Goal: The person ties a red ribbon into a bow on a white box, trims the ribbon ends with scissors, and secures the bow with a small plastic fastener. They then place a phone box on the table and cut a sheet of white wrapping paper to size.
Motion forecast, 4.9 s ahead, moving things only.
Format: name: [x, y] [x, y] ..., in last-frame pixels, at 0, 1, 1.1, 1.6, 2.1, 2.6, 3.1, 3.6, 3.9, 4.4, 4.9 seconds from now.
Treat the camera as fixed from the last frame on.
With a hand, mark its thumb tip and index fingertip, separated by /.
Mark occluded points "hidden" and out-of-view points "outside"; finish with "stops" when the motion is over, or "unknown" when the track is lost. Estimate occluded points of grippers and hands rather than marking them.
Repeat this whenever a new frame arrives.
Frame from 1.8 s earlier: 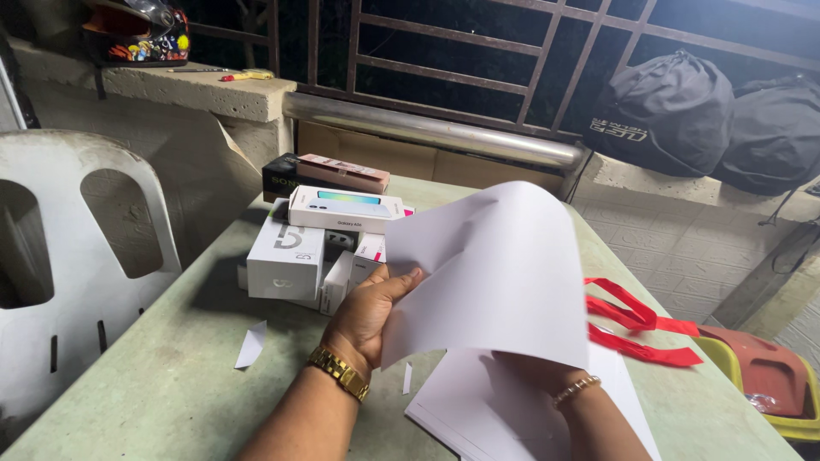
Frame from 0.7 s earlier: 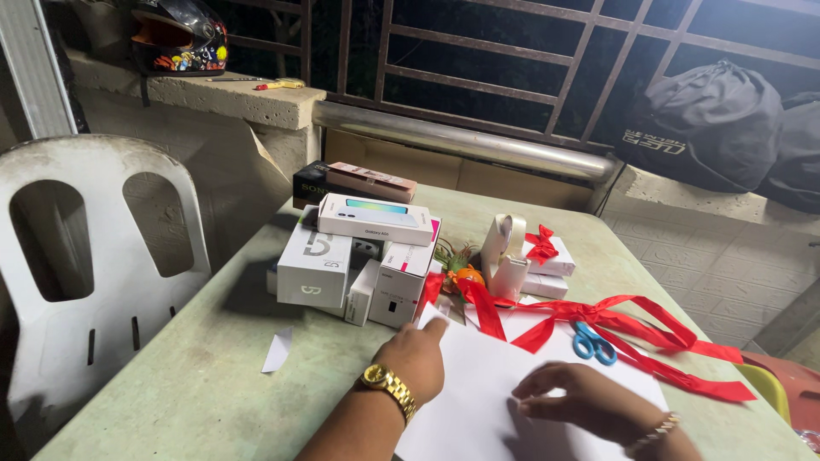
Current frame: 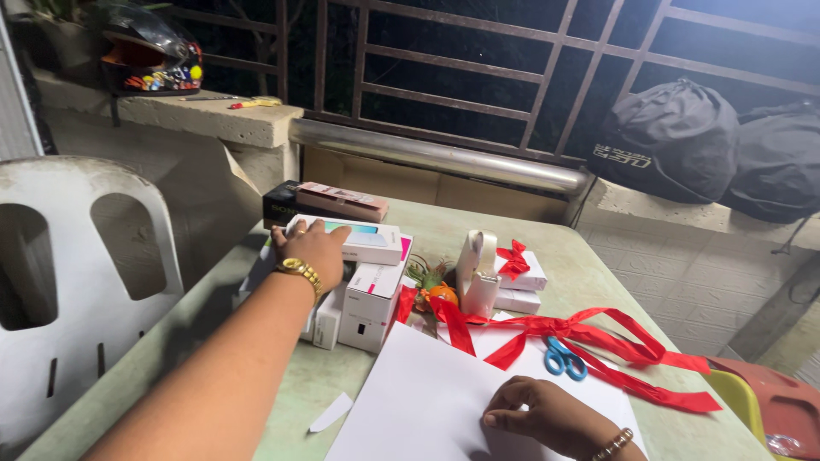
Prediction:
white Samsung phone box: [356, 238] [466, 433] [469, 426] [503, 443] [507, 443] [498, 419] [504, 392] [515, 423] [515, 395] [517, 447] outside
white wrapping paper sheet: [442, 403] [518, 427] [518, 427] [483, 388] [475, 381] [477, 373] [519, 426] [512, 458] [523, 440] [494, 399] [498, 406]
left hand: [333, 252]/[346, 229] [455, 438]/[439, 393] outside/[442, 392] outside/[469, 419] outside/[479, 417] outside/[455, 405] [491, 453]/[465, 383] outside/[479, 401] [500, 458]/[474, 378] outside/[491, 423] outside/[501, 448]
right hand: [487, 420]/[492, 424] [547, 425]/[565, 397] [545, 422]/[564, 395] [554, 397]/[560, 401] [548, 392]/[553, 390] [552, 387]/[560, 396] [602, 393]/[599, 389] [599, 438]/[604, 438] [613, 454]/[614, 432] [590, 458]/[599, 457] outside

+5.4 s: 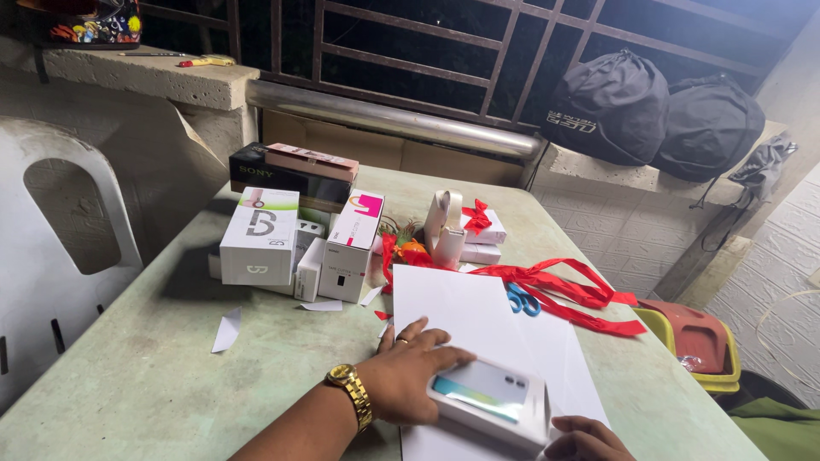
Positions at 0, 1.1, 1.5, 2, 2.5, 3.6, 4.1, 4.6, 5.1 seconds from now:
white Samsung phone box: [484, 397] [493, 354] [497, 352] [498, 341] [482, 339] [481, 346] [471, 339] stops
white wrapping paper sheet: [470, 352] [500, 369] [497, 362] [496, 333] [477, 322] stops
left hand: [424, 406]/[468, 362] [433, 329]/[463, 332] [436, 321]/[454, 321] [442, 327]/[451, 315] [437, 316]/[442, 307] [470, 333]/[466, 313] [456, 252]/[448, 251] [460, 214]/[454, 227] [461, 225]/[456, 233]
right hand: [564, 450]/[559, 443] [602, 381]/[599, 386] [544, 339]/[555, 335] [525, 325]/[532, 319] [501, 333]/[512, 332] [482, 379]/[490, 344] [494, 380]/[489, 343] stops

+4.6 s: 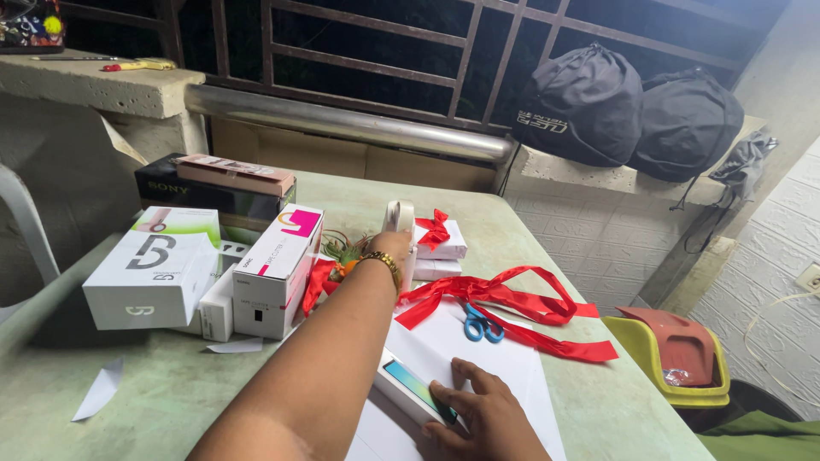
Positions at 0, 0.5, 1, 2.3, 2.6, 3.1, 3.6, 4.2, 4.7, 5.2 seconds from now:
white wrapping paper sheet: [423, 369] [421, 365] [415, 367] [436, 380] [425, 375] [414, 374] [412, 414] [423, 398] [429, 393] [420, 398]
left hand: [408, 230]/[403, 243] [404, 245]/[400, 253] [394, 269]/[384, 277] [422, 381]/[403, 350] [355, 340]/[372, 334] [323, 403]/[345, 392] [355, 409]/[354, 406] [386, 388]/[374, 382] stops
right hand: [432, 433]/[432, 387] [433, 428]/[432, 383] [433, 431]/[430, 386] [431, 435]/[455, 407] [431, 437]/[453, 403] [433, 431]/[451, 377] [438, 442]/[436, 402] [453, 432]/[478, 419] [494, 426]/[513, 439] [442, 436]/[431, 388]

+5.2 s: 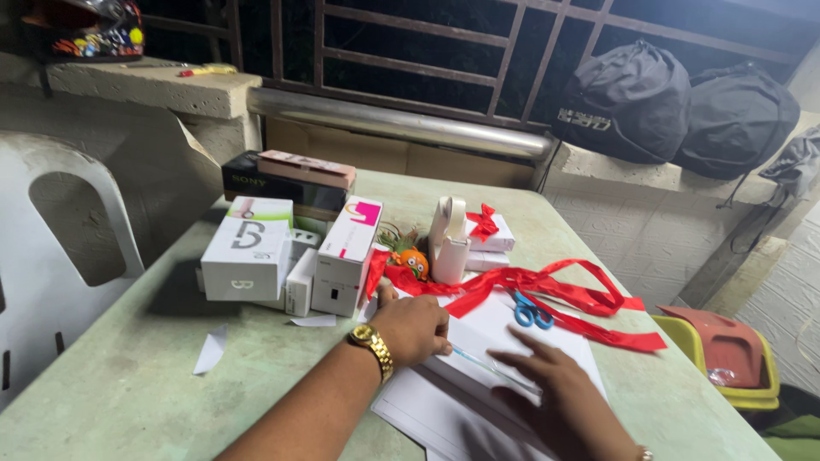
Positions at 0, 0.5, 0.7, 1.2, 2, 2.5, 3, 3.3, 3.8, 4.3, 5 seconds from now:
white Samsung phone box: [484, 366] [473, 355] [470, 355] [467, 357] [471, 356] [479, 362] [468, 353] [489, 368] [486, 370] [478, 359] hidden
white wrapping paper sheet: [482, 365] [466, 357] [467, 357] [465, 360] [473, 353] [484, 351] [475, 351] [489, 376] [485, 378] [482, 363] [476, 331]
left hand: [449, 354]/[438, 348] [420, 323]/[410, 316] [383, 317]/[378, 306] [375, 317]/[366, 319] [464, 218]/[450, 226] [464, 234]/[460, 241] [468, 260]/[462, 261] [485, 362]/[471, 370] [473, 368]/[462, 358] [439, 339]/[423, 337] [382, 371]/[391, 364]
right hand: [503, 398]/[492, 357] [493, 396]/[490, 379] [497, 398]/[490, 378] [494, 399]/[490, 379] [496, 397]/[491, 374] [492, 398]/[490, 373] [498, 395]/[493, 374] [500, 398]/[496, 377] [501, 399]/[500, 379] [500, 395]/[504, 377] [495, 366]/[508, 297]

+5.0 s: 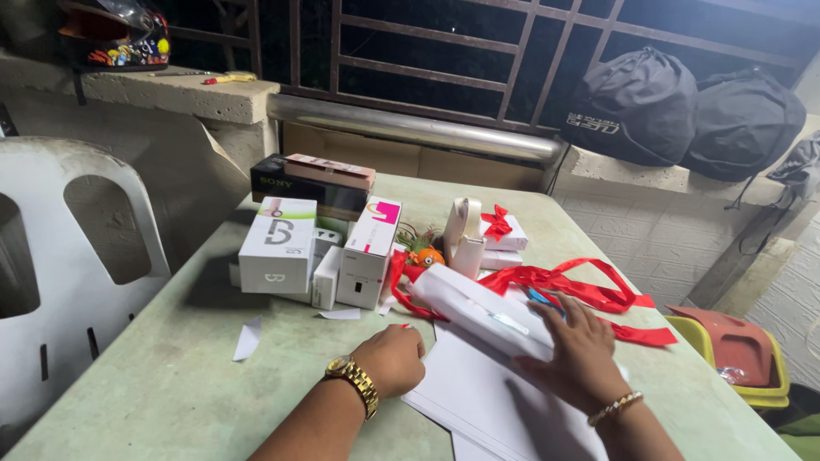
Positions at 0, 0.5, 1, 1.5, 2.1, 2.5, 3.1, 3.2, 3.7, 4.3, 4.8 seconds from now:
white wrapping paper sheet: [502, 325] [536, 340] stops
white paper sheet: [484, 400] [481, 398] [478, 398] [483, 399] [483, 400] [498, 379] [466, 349] [442, 317] [459, 307] [489, 354] [457, 412]
left hand: [409, 365]/[417, 360] [420, 362]/[417, 372] [443, 373]/[444, 336] [450, 367]/[456, 338] [445, 369]/[454, 339] [453, 352]/[472, 319] [387, 282]/[395, 282] [353, 256]/[367, 256] [311, 233]/[352, 232] [371, 295]/[379, 293] [333, 410]/[355, 398]
right hand: [516, 362]/[528, 296] [430, 405]/[441, 370] [449, 380]/[461, 364] [475, 353]/[461, 360] [481, 354]/[470, 361] [499, 341]/[487, 348] [492, 341]/[482, 349] [492, 344]/[484, 350] [517, 334]/[512, 326] [592, 399]/[590, 382] outside/[551, 417]

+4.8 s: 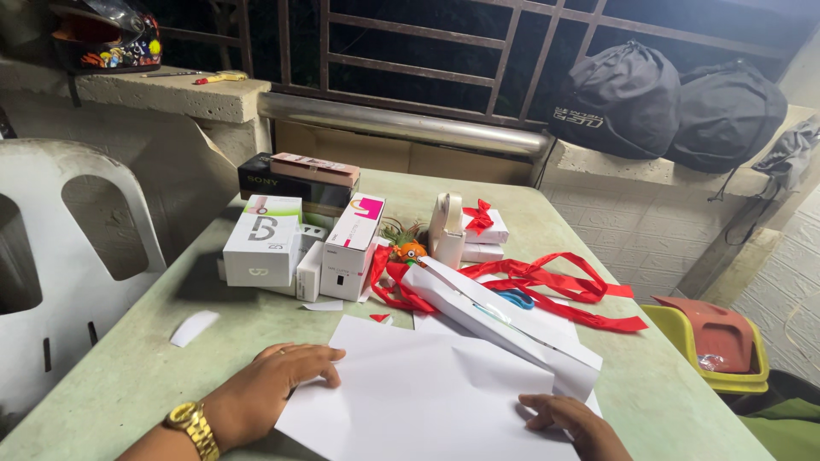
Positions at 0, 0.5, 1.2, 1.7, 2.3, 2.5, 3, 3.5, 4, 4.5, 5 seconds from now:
white paper sheet: [429, 397] [436, 397] [429, 391] [430, 392] [435, 390] [431, 384] [433, 400] [431, 391] [433, 396] [431, 396] [376, 350]
left hand: [309, 397]/[330, 385] [305, 399]/[309, 387] [317, 366]/[306, 371] [319, 365]/[305, 370] [403, 405]/[403, 354] [513, 450]/[511, 426] [334, 426]/[311, 377] [335, 418]/[310, 371] [336, 425]/[315, 376] [334, 427]/[317, 373] [429, 419]/[411, 360]
right hand: [537, 446]/[526, 402] [540, 443]/[532, 426] [523, 428]/[560, 455] [520, 426]/outside [517, 432]/[543, 401] [522, 428]/[545, 398] [514, 427]/[546, 392] [435, 453]/[473, 412] [534, 453]/[560, 443] [537, 448]/[546, 449] [507, 448]/[513, 441]

